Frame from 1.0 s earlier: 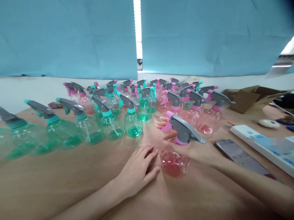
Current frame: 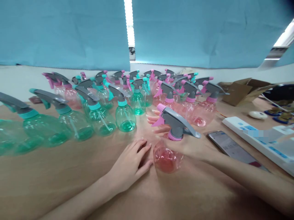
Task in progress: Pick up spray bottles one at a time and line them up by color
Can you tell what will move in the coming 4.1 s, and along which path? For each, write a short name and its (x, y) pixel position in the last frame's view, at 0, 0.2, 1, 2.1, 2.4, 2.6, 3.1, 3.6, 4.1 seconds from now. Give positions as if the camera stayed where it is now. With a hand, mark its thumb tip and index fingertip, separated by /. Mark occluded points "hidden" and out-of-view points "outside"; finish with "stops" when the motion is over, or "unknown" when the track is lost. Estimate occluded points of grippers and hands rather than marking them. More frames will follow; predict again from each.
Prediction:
right hand: (160, 137)/(153, 131) (155, 140)/(156, 136) (158, 140)/(156, 134) (159, 137)/(151, 135) (165, 138)/(162, 136) (165, 137)/(165, 137) (159, 136)/(151, 131) (158, 138)/(157, 134) (157, 138)/(157, 136)

